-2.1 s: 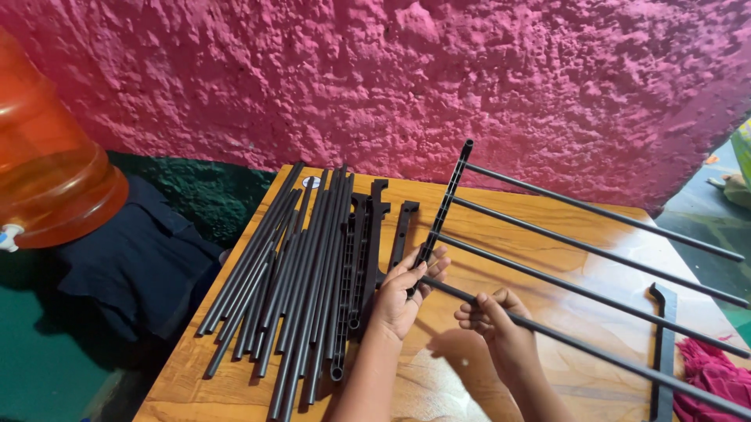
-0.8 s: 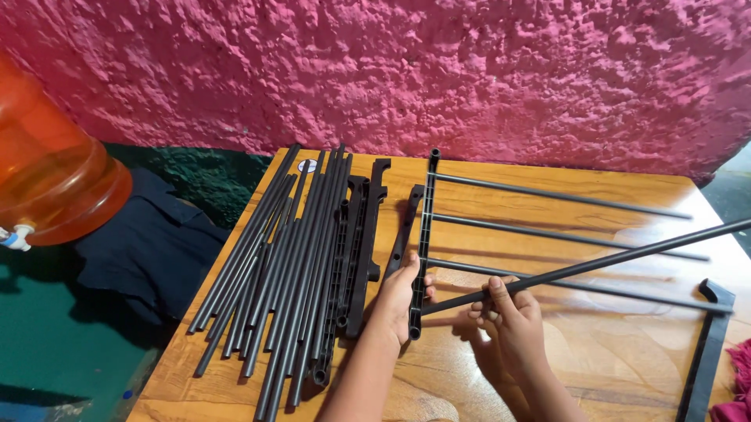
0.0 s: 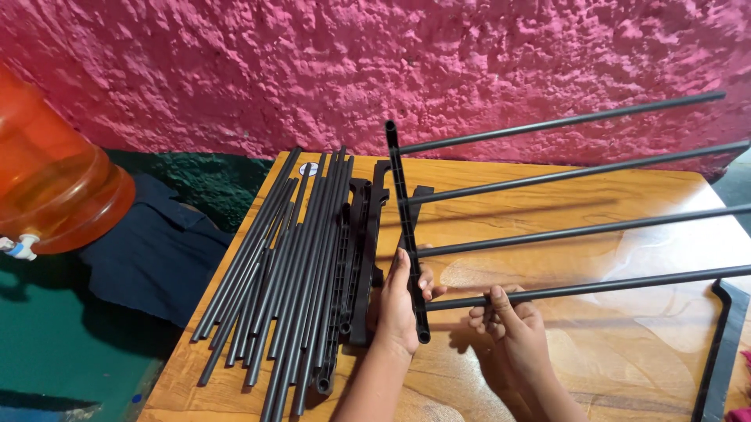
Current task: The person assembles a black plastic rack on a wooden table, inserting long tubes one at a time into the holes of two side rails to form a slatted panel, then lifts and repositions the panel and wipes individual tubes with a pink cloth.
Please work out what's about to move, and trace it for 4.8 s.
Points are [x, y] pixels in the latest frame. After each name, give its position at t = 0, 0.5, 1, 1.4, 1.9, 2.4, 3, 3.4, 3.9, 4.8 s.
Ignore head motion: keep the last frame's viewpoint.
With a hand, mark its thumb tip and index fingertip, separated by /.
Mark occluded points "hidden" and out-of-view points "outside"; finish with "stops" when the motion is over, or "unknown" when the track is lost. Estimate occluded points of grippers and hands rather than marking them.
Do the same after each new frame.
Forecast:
black side rail with attached tubes (rack panel): [540, 179] [517, 167] [517, 180] [534, 189] [543, 197] [567, 212] [436, 257] [437, 255] [404, 251] [391, 261]
long black tube: [587, 288] [588, 266] [582, 289] [581, 300] [562, 303] [528, 274] [501, 345] [503, 330] [444, 336] [420, 366]
black plastic side rail: [722, 352] [722, 352] [722, 352] [722, 352] [722, 352] [722, 352] [722, 352] [722, 352] [702, 373] [648, 327]
left hand: [400, 249]/[424, 264] [385, 245]/[408, 278] [380, 243]/[409, 265] [380, 245]/[407, 278] [388, 249]/[415, 281] [412, 273]/[429, 277] [302, 261]/[327, 256] [424, 278]/[417, 268] [479, 338]/[495, 324] [545, 404]/[548, 366]
right hand: [500, 288]/[488, 315] [479, 292]/[463, 312] [480, 302]/[494, 283] [480, 304]/[495, 300] [478, 302]/[490, 302] [510, 289]/[519, 278] [475, 365]/[473, 364] [597, 381]/[593, 374] [669, 379]/[720, 350] [685, 368]/[658, 326]

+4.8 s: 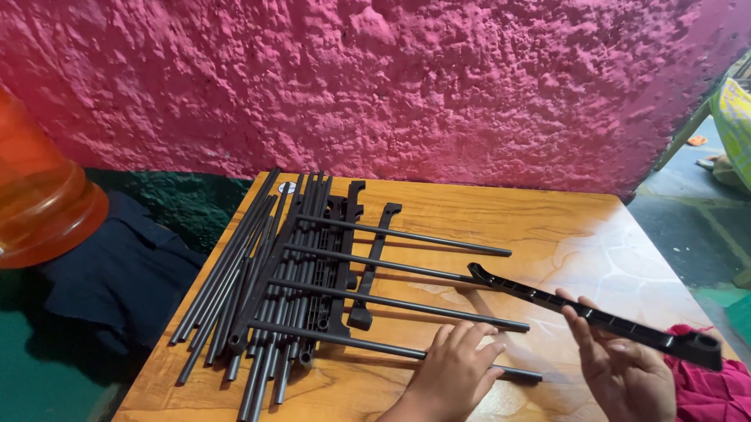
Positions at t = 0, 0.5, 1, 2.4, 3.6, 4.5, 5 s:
black side rail with attached tubes (rack panel): [370, 263] [384, 267] [383, 266] [388, 254] [391, 258] [382, 253] [382, 253]
long black tube: [397, 351] [389, 352] [383, 349] [392, 330] [385, 340] stops
black plastic side rail: [581, 312] [586, 317] [521, 317] [532, 275] [531, 284] stops
left hand: [501, 375]/[502, 343] [500, 386]/[495, 368] [485, 368]/[491, 362] [512, 341]/[518, 328] [490, 303]/[494, 300] [481, 286]/[485, 285] [480, 287]/[485, 283]
right hand: [606, 339]/[586, 308] [572, 270]/[582, 265] [527, 329]/[552, 324] [546, 300]/[534, 286] [534, 305]/[534, 299] [534, 307]/[529, 302] [530, 308]/[531, 284]

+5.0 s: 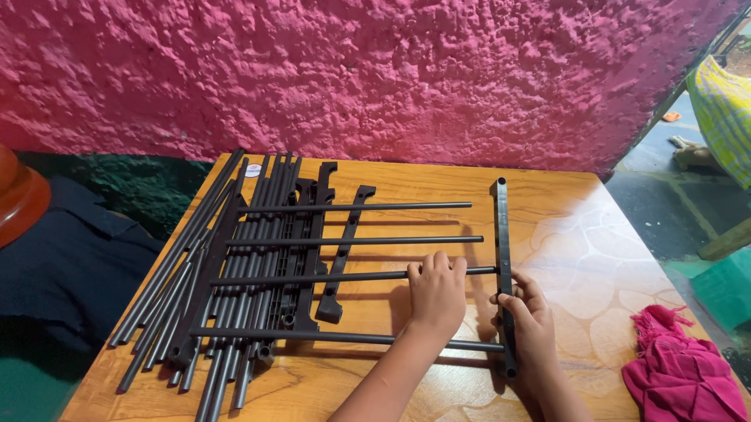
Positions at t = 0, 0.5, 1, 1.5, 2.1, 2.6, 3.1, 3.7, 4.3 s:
black side rail with attached tubes (rack panel): [350, 240] [350, 239] [346, 242] [357, 247] [358, 251] [365, 252] [364, 246] [357, 256] [353, 253]
long black tube: [347, 338] [347, 338] [347, 338] [350, 340] [350, 343] [359, 348] [355, 355] [346, 368] [345, 376]
black plastic side rail: [505, 272] [506, 274] [504, 274] [502, 283] [500, 289] [513, 288] [513, 299] [507, 299] [503, 296]
left hand: [453, 276]/[458, 271] [454, 281]/[464, 276] [470, 289]/[463, 289] [475, 299]/[474, 299] [478, 305]/[473, 306] [484, 277]/[475, 265] [476, 252]/[479, 249] [468, 258]/[470, 252] [459, 239]/[463, 230]
right hand: [503, 297]/[505, 272] [507, 296]/[506, 271] [507, 293]/[503, 269] [514, 290]/[503, 282] [509, 293]/[501, 288] [514, 288]/[499, 294] [513, 288]/[503, 306] [510, 287]/[497, 300] [508, 286]/[496, 303]

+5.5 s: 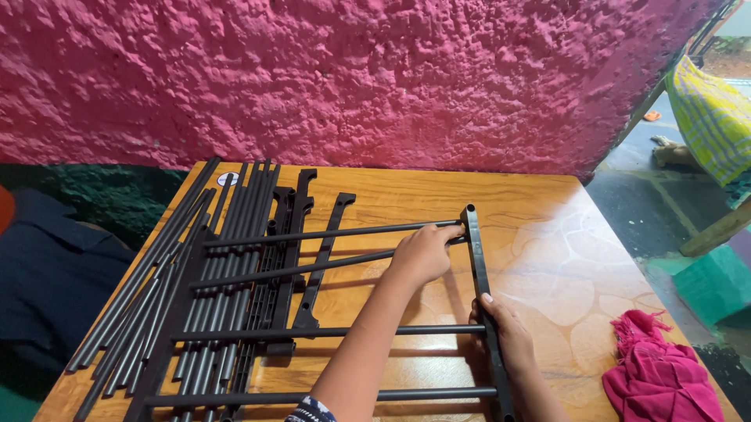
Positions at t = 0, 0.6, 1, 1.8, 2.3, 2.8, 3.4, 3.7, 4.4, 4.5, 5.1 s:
black side rail with attached tubes (rack panel): [329, 265] [327, 268] [324, 278] [329, 282] [330, 284] [328, 287] [338, 291] [335, 291] [338, 297] stops
long black tube: [319, 397] [322, 400] [323, 407] [326, 403] [325, 403] [332, 404] [335, 409] [334, 409] [341, 419] [340, 420] [330, 420]
left hand: [449, 246]/[462, 227] [460, 247]/[461, 241] [465, 265]/[463, 257] [467, 279]/[465, 275] [465, 285]/[468, 280] [467, 288]/[466, 284] [307, 240]/[295, 222] [136, 262]/[158, 252] [294, 278]/[256, 246] [345, 272]/[316, 238] [457, 251]/[460, 246]
right hand: [489, 296]/[476, 310] [489, 296]/[478, 312] [485, 272]/[480, 260] [486, 273]/[480, 255] [483, 272]/[475, 254] [477, 274]/[470, 258] [480, 273]/[474, 259] [480, 276]/[473, 262] [489, 275]/[483, 266] [490, 271]/[484, 264] [484, 264]/[475, 257]

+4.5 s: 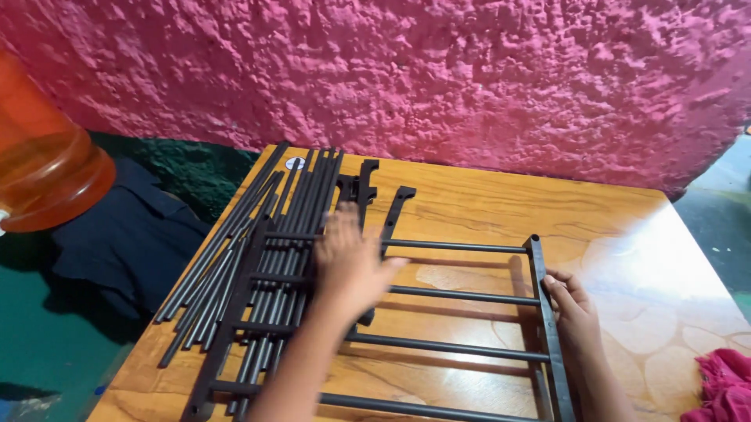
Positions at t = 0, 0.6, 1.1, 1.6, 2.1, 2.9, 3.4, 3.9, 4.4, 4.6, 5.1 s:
black side rail with attached tubes (rack panel): [393, 290] [391, 288] [389, 289] [389, 293] [394, 296] [563, 203] [640, 231] [700, 284] [710, 290] [655, 258] [744, 271]
long black tube: [381, 404] [374, 402] [367, 403] [373, 408] [374, 402] [442, 217] [485, 211] [510, 241] [503, 247] [481, 226] [513, 223]
black plastic side rail: [548, 325] [551, 324] [543, 327] [543, 328] [549, 341] [536, 379] [545, 390] outside hidden hidden hidden
left hand: [401, 264]/[375, 228] [516, 255]/[519, 251] [513, 260]/[522, 256] [377, 261]/[364, 239] [213, 385]/[203, 375] outside outside outside outside outside outside
right hand: [550, 281]/[543, 272] [545, 273]/[535, 264] [539, 274]/[525, 268] [538, 277]/[529, 270] [542, 306]/[550, 309] [540, 344]/[536, 341] [532, 353]/[532, 368] outside outside outside unknown

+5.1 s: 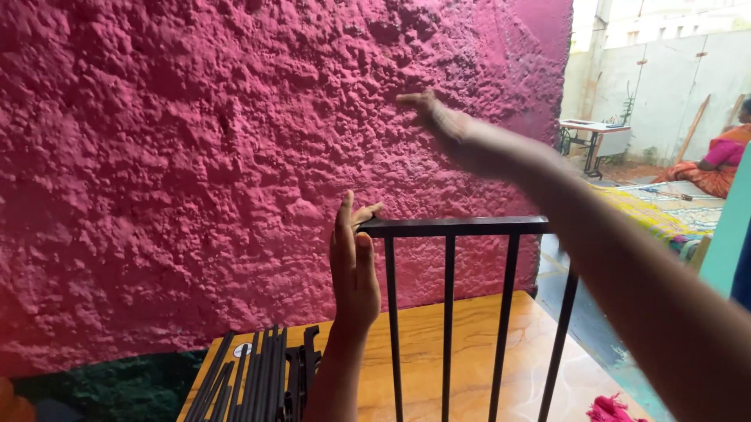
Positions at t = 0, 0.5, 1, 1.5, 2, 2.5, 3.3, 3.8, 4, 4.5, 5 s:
long black tube: [394, 334] [393, 347] [395, 342] [397, 350] [399, 348] [392, 343] [396, 337] [387, 345] [387, 341] [386, 340] [395, 353]
left hand: [361, 237]/[350, 194] [379, 119]/[346, 93] [408, 201]/[390, 185] [441, 143]/[417, 118] [459, 203]/[432, 184] [502, 155]/[472, 127] [521, 189]/[488, 169] [515, 189]/[493, 187] [506, 194]/[489, 192] [474, 107]/[442, 107] [471, 208]/[459, 207]
right hand: [425, 104]/[401, 105] [398, 188]/[395, 177] [485, 91]/[481, 93] [458, 179]/[462, 172] [523, 110]/[509, 106] [491, 187]/[493, 172] [525, 197]/[535, 186] [525, 183]/[535, 176] [526, 147]/[536, 136] [510, 198]/[508, 194] [508, 134]/[515, 132]

